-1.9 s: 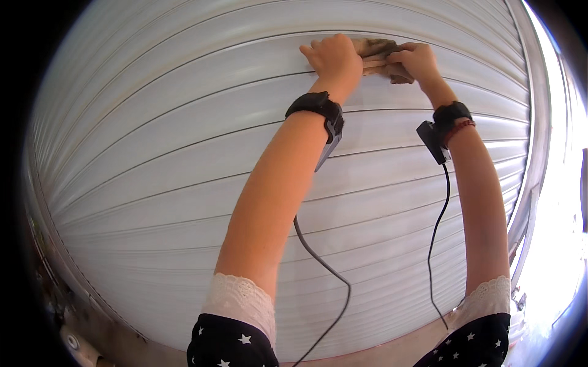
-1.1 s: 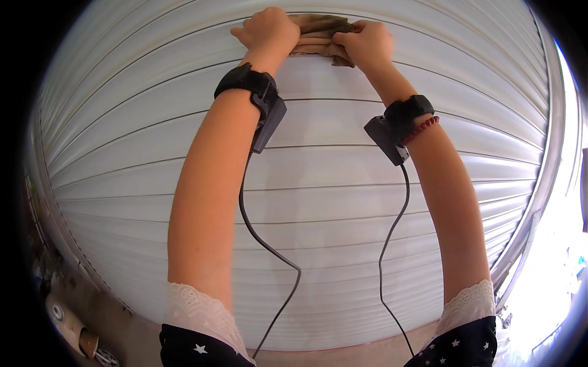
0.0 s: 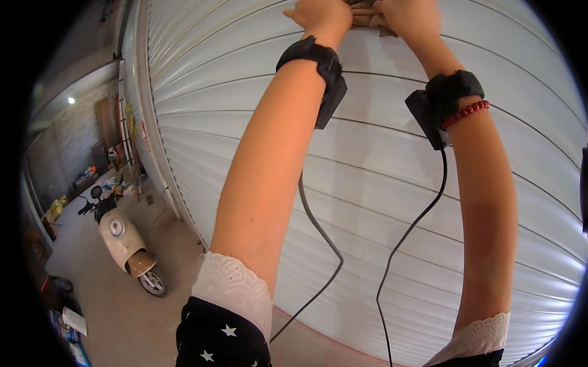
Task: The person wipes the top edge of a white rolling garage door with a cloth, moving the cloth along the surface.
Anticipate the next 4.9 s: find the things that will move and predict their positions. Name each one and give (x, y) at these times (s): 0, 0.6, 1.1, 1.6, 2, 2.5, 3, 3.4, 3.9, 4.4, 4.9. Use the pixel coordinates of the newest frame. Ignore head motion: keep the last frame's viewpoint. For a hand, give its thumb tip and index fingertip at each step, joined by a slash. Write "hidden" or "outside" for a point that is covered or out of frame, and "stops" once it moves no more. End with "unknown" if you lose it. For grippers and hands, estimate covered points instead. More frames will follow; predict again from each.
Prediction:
brown cleaning cloth: (365, 15) (365, 10) (323, 5) (223, 60) (219, 63) (348, 11) (301, 27) (278, 110) (232, 192) (277, 273) (298, 303)
left hand: (330, 2)/(326, 5) outside (299, 6)/(298, 10) (208, 51)/(204, 50) (210, 60)/(201, 60) (326, 7)/(314, 10) (282, 20)/(272, 24) (261, 100)/(252, 96) (227, 174)/(228, 164) (279, 256)/(280, 247) (298, 288)/(301, 284)
right hand: (390, 2)/(398, 3) outside (335, 2)/(351, 5) (227, 63)/(242, 64) (230, 61)/(242, 63) (355, 2)/(373, 12) (308, 17)/(332, 24) (295, 109)/(310, 118) (267, 201)/(273, 201) (298, 269)/(292, 275) (303, 316)/(309, 319)

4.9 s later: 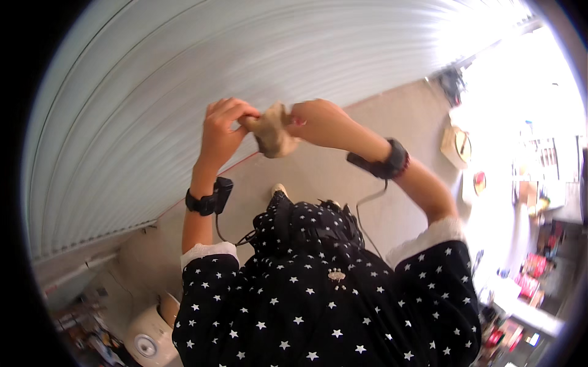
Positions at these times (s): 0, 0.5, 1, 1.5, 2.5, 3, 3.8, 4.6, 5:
brown cleaning cloth: (273, 130) (275, 128) (233, 132) (268, 119) (407, 157) (447, 146) (495, 206) (517, 226) (519, 237)
left hand: (253, 122)/(254, 115) (247, 132)/(246, 128) (209, 155)/(207, 153) (246, 114)/(245, 109) (406, 147)/(409, 145) (442, 135)/(443, 134) (494, 198)/(495, 197) (519, 220)/(519, 219) (519, 234)/(520, 234)
right hand: (294, 132)/(297, 129) (216, 241)/(214, 232) (280, 280)/(274, 274) (241, 230)/(234, 221) (415, 159)/(413, 144) (448, 164)/(449, 161) (494, 211)/(494, 211) (515, 231)/(515, 231) (518, 243)/(518, 243)

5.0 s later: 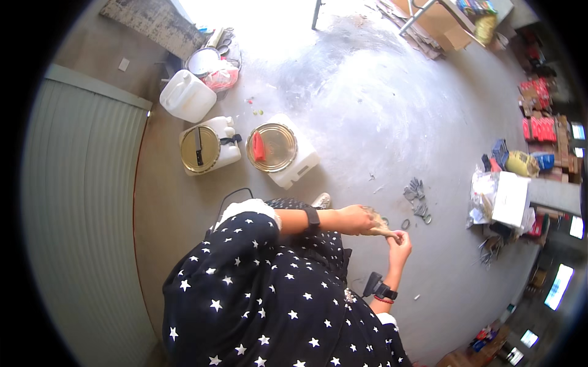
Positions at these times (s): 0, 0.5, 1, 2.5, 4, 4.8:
brown cleaning cloth: (380, 227) (390, 102) (344, 14) outside outside hidden
left hand: (361, 233)/(369, 227) (388, 126)/(390, 120) (344, 18)/(341, 15) outside outside unknown
right hand: (390, 234)/(394, 232) (404, 110)/(406, 106) (352, 14)/(351, 12) outside outside unknown

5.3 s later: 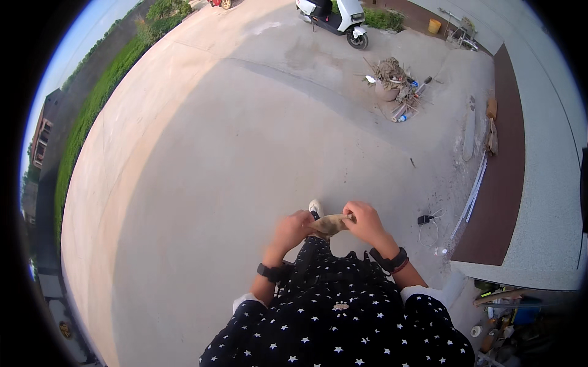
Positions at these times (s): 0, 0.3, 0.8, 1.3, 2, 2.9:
brown cleaning cloth: (329, 224) (333, 137) (330, 74) (324, 45) (324, 26) (361, 31)
left hand: (314, 228)/(310, 222) (319, 150)/(316, 145) (320, 78)/(318, 76) (315, 46)/(315, 45) (317, 26)/(317, 25) (355, 30)/(356, 30)
right hand: (346, 217)/(349, 213) (345, 142)/(348, 138) (342, 73)/(344, 71) (332, 43)/(334, 42) (328, 26)/(330, 25) (362, 33)/(364, 33)

